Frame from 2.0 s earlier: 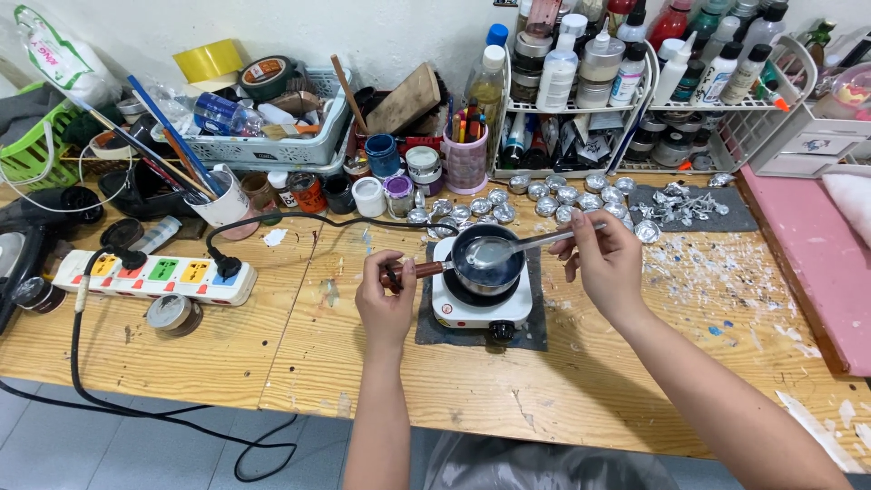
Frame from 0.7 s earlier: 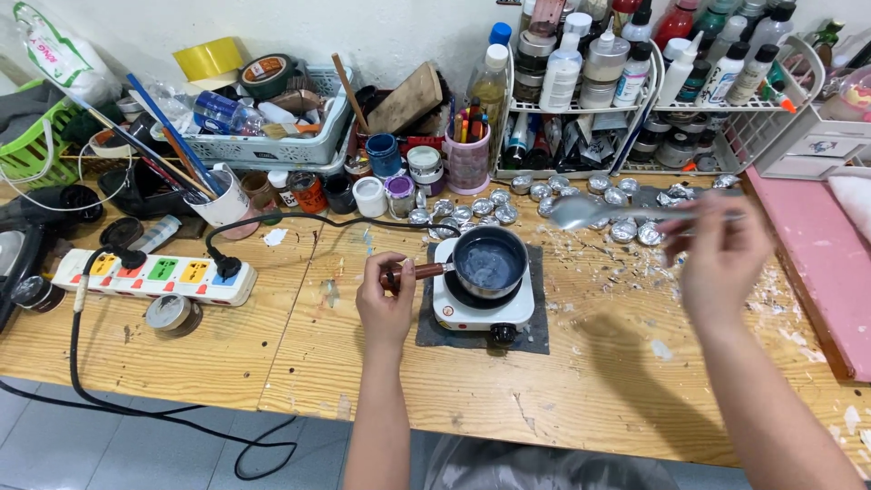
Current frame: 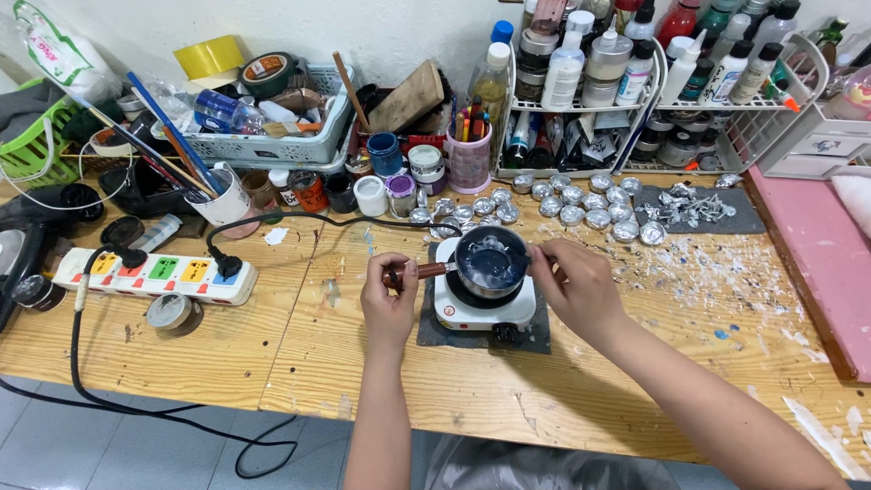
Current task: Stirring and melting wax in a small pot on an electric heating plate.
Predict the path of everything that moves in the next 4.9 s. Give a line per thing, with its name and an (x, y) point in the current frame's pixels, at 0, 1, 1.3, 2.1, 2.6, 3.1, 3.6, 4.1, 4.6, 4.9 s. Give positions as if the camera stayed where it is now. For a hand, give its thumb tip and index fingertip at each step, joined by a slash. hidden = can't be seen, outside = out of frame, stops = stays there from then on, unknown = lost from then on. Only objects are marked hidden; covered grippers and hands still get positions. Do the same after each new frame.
metal spoon: (523, 257) (521, 254) (522, 252) (522, 252) (531, 252) (537, 248) (521, 252) (530, 254) (537, 244) (544, 240)
right hand: (526, 257)/(532, 262) (529, 256)/(541, 259) (526, 254)/(534, 258) (532, 251)/(540, 250) (547, 231)/(542, 248) (566, 214)/(559, 230) (534, 249)/(538, 248) (541, 230)/(539, 248) (571, 210)/(564, 229) (577, 206)/(571, 225)

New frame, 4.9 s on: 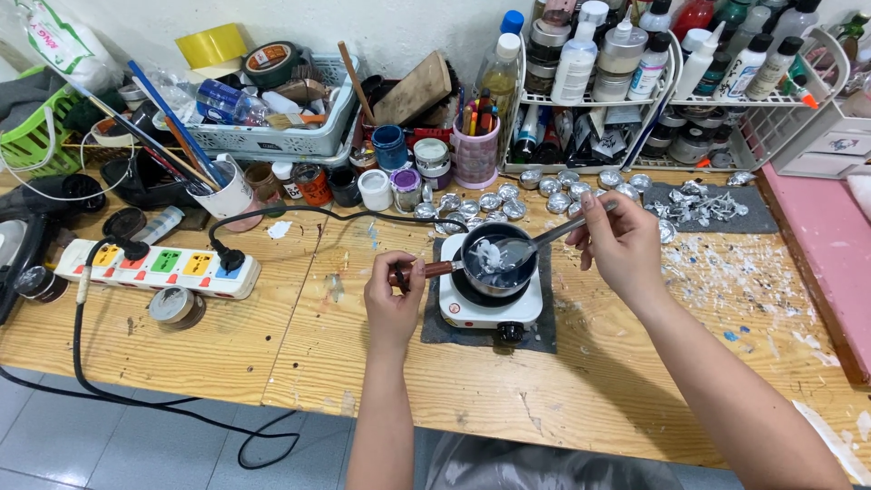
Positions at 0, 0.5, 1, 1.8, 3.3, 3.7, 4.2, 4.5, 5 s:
metal spoon: (551, 235) (549, 236) (548, 233) (531, 252) (780, 186) (793, 192) (617, 223) (549, 244) (544, 255)
right hand: (585, 201)/(579, 221) (577, 197)/(571, 217) (576, 190)/(572, 212) (556, 228)/(553, 240) (847, 184)/(820, 202) (828, 197)/(809, 206) (700, 222)/(684, 229) (561, 255)/(566, 249) (560, 244)/(556, 256)

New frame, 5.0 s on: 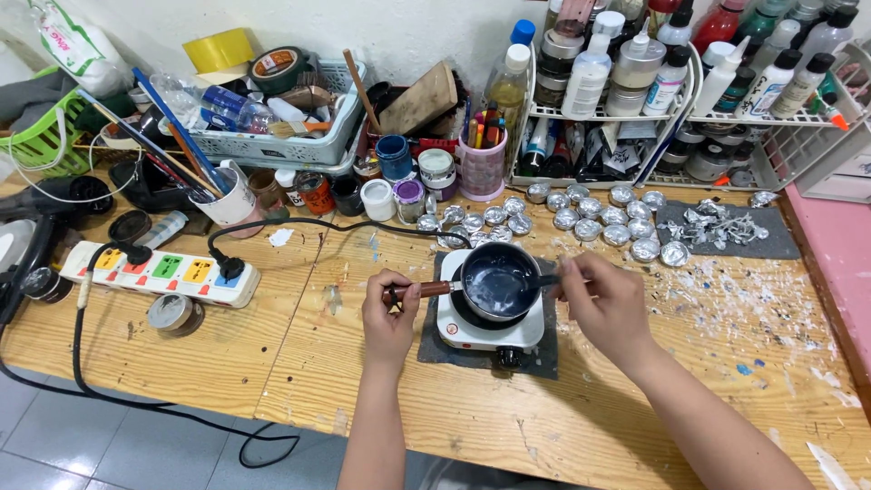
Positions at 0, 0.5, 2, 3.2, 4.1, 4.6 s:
metal spoon: (543, 282) (547, 265) (523, 297) (817, 223) (525, 289) (520, 274)
right hand: (560, 271)/(556, 283) (589, 238)/(581, 258) (542, 299)/(545, 302) (841, 239)/(833, 247) (532, 310)/(540, 299) (529, 277)/(543, 278)

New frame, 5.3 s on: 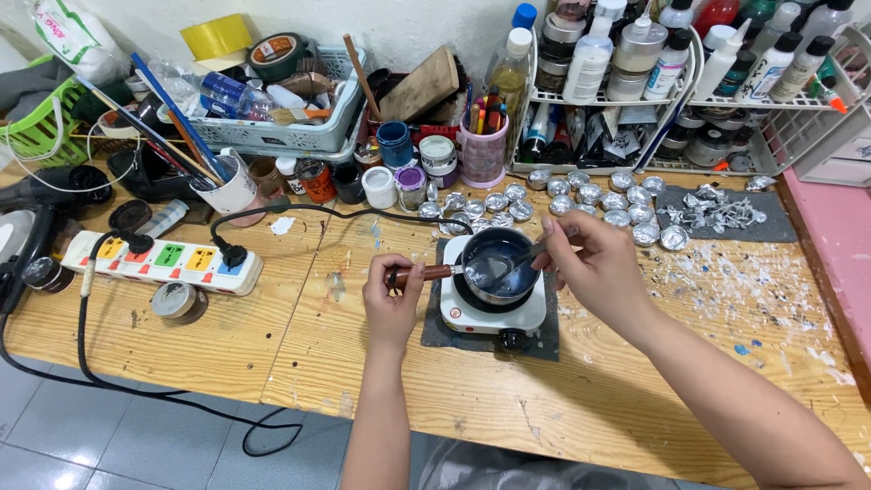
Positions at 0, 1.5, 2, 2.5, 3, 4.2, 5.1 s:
metal spoon: (532, 255) (548, 248) (540, 250) (529, 274) (543, 265) (805, 209) (526, 270)
right hand: (546, 227)/(541, 246) (594, 232)/(585, 241) (575, 231)/(568, 241) (546, 269)/(552, 276) (583, 251)/(575, 269) (860, 218)/(834, 224) (536, 284)/(546, 277)

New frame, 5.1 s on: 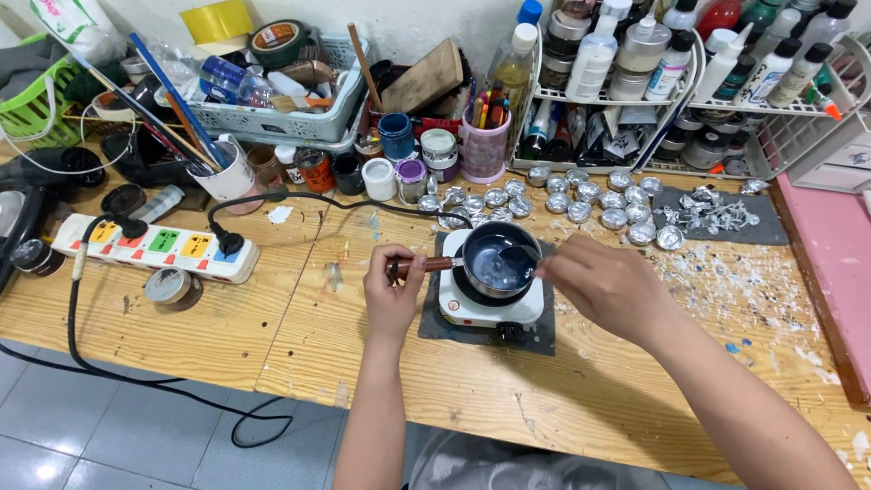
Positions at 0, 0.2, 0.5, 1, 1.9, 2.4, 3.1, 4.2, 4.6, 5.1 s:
metal spoon: (531, 265) (540, 260) (542, 249) (540, 262) (534, 279) (562, 252) (539, 262) (531, 260) (532, 263) (552, 250)
right hand: (541, 279)/(551, 273) (563, 239)/(561, 253) (584, 215)/(573, 231) (576, 246)/(567, 258) (566, 275)/(561, 283) (620, 229)/(604, 243) (552, 250)/(549, 264) (558, 251)/(552, 257) (564, 252)/(556, 266) (608, 226)/(592, 244)

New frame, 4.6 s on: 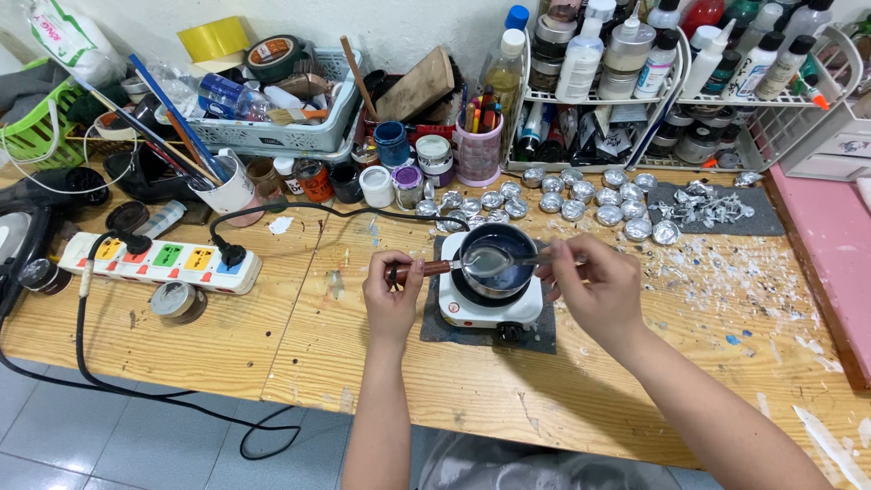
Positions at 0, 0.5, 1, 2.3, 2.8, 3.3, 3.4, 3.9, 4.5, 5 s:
metal spoon: (524, 260) (544, 247) (527, 255) (529, 253) (534, 258) (536, 268) (534, 271) (536, 274) (547, 252) (672, 208)
right hand: (554, 248)/(548, 262) (597, 221)/(583, 240) (530, 260)/(534, 263) (540, 252)/(540, 261) (565, 236)/(556, 254) (566, 254)/(558, 270) (567, 262)/(558, 271) (572, 264)/(566, 284) (602, 221)/(590, 239) (744, 185)/(727, 199)

